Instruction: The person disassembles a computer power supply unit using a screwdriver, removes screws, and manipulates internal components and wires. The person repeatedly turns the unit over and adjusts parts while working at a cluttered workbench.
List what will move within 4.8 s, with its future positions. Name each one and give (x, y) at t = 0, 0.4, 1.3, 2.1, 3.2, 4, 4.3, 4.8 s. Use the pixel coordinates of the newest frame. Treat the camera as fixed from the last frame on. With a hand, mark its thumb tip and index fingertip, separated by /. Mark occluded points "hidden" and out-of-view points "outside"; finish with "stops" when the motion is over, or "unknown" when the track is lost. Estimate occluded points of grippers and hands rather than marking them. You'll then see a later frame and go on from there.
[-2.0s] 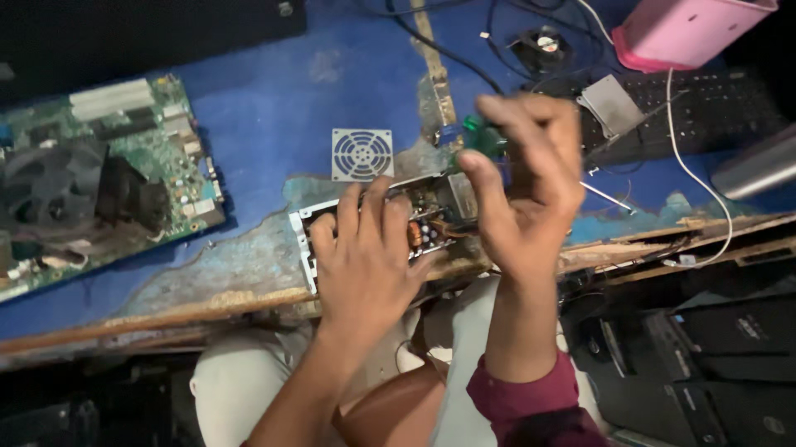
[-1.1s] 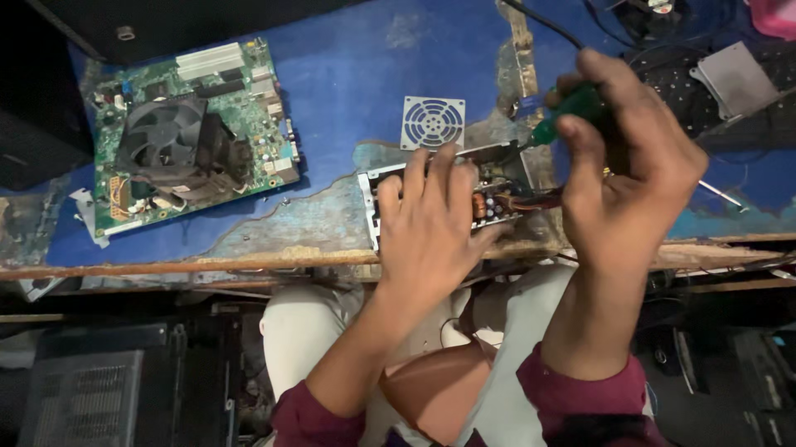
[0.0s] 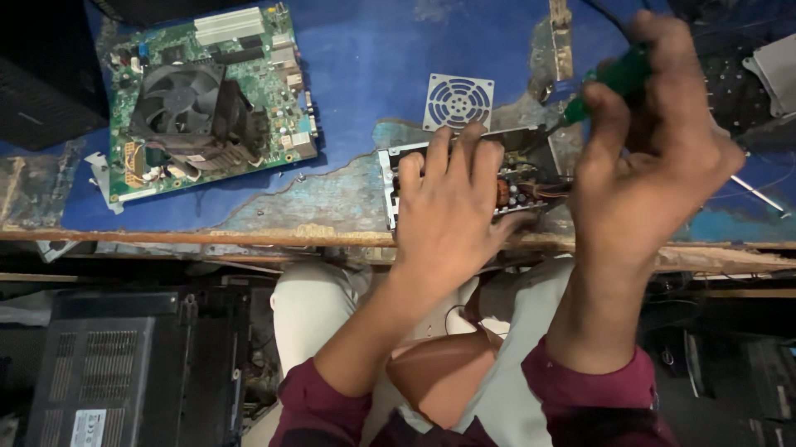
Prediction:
large green-handled screwdriver: (582, 107) (585, 105) (608, 88) outside (668, 291) (617, 261) (742, 255) outside
open power supply unit with wires: (470, 181) (471, 177) (467, 180) (473, 180) (459, 180) (466, 180) (470, 179) (452, 175)
left hand: (523, 219)/(490, 144) (530, 216)/(492, 141) (536, 219)/(498, 146) (428, 259)/(402, 127) (392, 245)/(387, 131) (395, 242)/(394, 134) (393, 242)/(394, 132) (381, 234)/(386, 129)
right hand: (609, 84)/(636, 33) (600, 95)/(642, 44) (588, 91)/(637, 41) outside (475, 217)/(460, 176) (438, 204)/(426, 170) (492, 196)/(487, 151) outside

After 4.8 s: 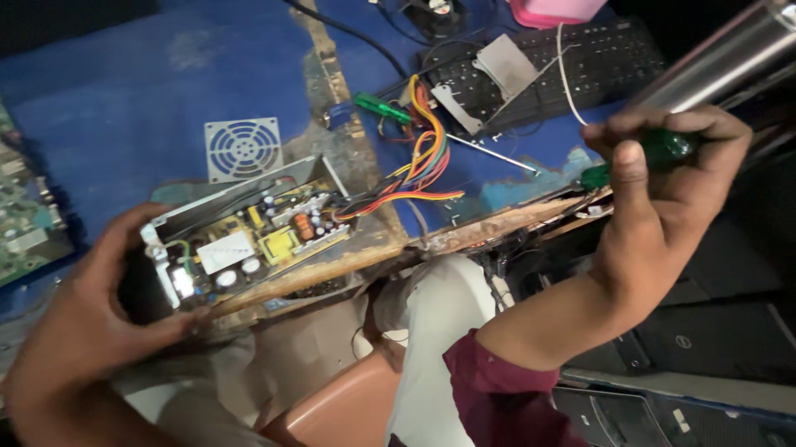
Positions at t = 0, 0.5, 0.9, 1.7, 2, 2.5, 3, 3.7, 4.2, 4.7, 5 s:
large green-handled screwdriver: (603, 175) (555, 172) (548, 142) (497, 121) (499, 119) (505, 125) (571, 154) (534, 190) (573, 173) (442, 228) (368, 258)
open power supply unit with wires: (249, 236) (246, 236) (238, 236) (239, 241) (248, 246) (226, 245) (251, 230) (250, 237) stops
left hand: (195, 320)/(159, 211) (185, 320)/(152, 214) (190, 321)/(152, 212) (187, 325)/(141, 225) (195, 328)/(146, 225) (185, 327)/(134, 216) (202, 313)/(149, 195) (77, 293)/(118, 187) (109, 285)/(131, 195) outside/(14, 217) outside
right hand: (617, 141)/(665, 133) (519, 166)/(534, 156) (500, 131)/(532, 102) (467, 127)/(484, 103) (470, 126)/(489, 103) (464, 122)/(491, 81) (531, 142)/(553, 114) (502, 200)/(503, 185) (531, 172)/(540, 157) (394, 235)/(382, 206) (323, 265)/(310, 231)

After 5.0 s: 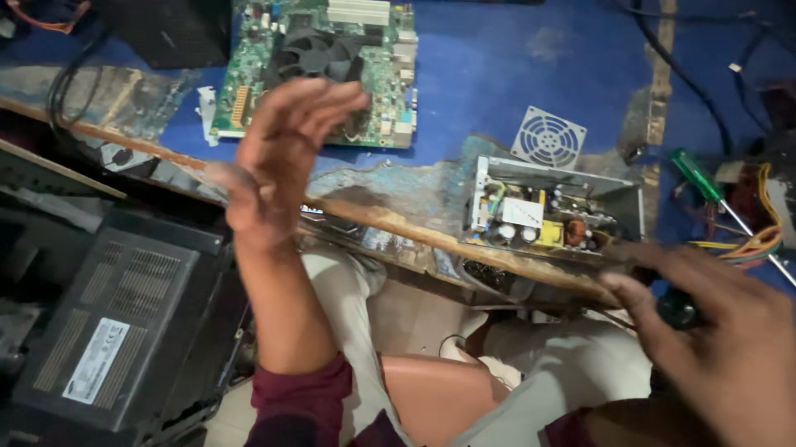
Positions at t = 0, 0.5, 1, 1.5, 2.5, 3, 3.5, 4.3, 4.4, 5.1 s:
large green-handled screwdriver: (672, 305) (602, 288) (618, 309) outside (628, 243) (625, 230) (629, 188) (626, 171) (631, 174) (684, 179)
left hand: (241, 189)/(317, 91) (320, 182)/(327, 166) (388, 189)/(389, 165) (395, 169)/(393, 162) (451, 190)/(448, 179) (454, 195)/(451, 184) (455, 198)/(449, 188) (461, 191)/(454, 173) (465, 191)/(456, 167) (471, 189)/(479, 165)
right hand: (613, 281)/(620, 244) (559, 282)/(569, 236) (557, 297)/(576, 270) (724, 314)/(778, 298) (664, 255)/outside (662, 234)/outside (654, 179)/outside (654, 163)/(794, 147) (657, 164)/outside (713, 176)/outside

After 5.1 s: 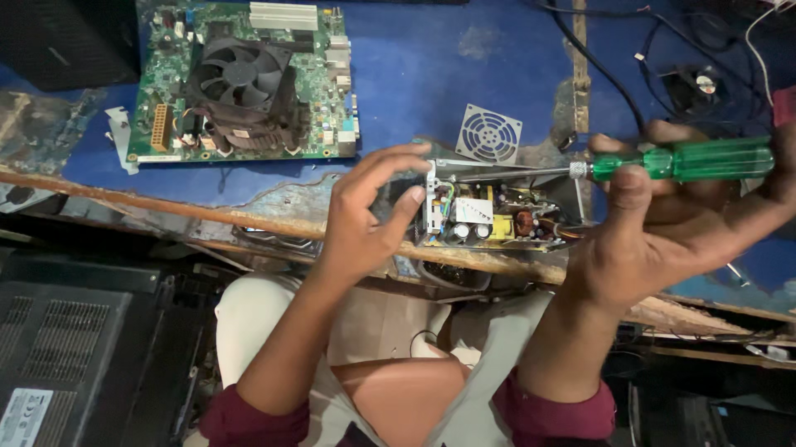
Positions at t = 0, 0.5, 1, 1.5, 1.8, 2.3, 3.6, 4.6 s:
large green-handled screwdriver: (603, 168) (568, 168) (544, 171) (530, 179) (520, 187) (506, 129) (500, 121) (471, 108)
left hand: (418, 190)/(423, 167) (425, 191)/(428, 176) (422, 187)/(427, 173) (419, 188)/(428, 176) (417, 191)/(429, 179) (419, 189)/(434, 173) (418, 185)/(428, 168) (442, 174)/(446, 170)
right hand: (625, 163)/(770, 158) (599, 166)/(737, 156) (559, 166)/(693, 160) (542, 183)/(669, 171) (532, 183)/(674, 183) (468, 153)/(479, 124) (438, 163)/(454, 161) (451, 157)/(443, 140)

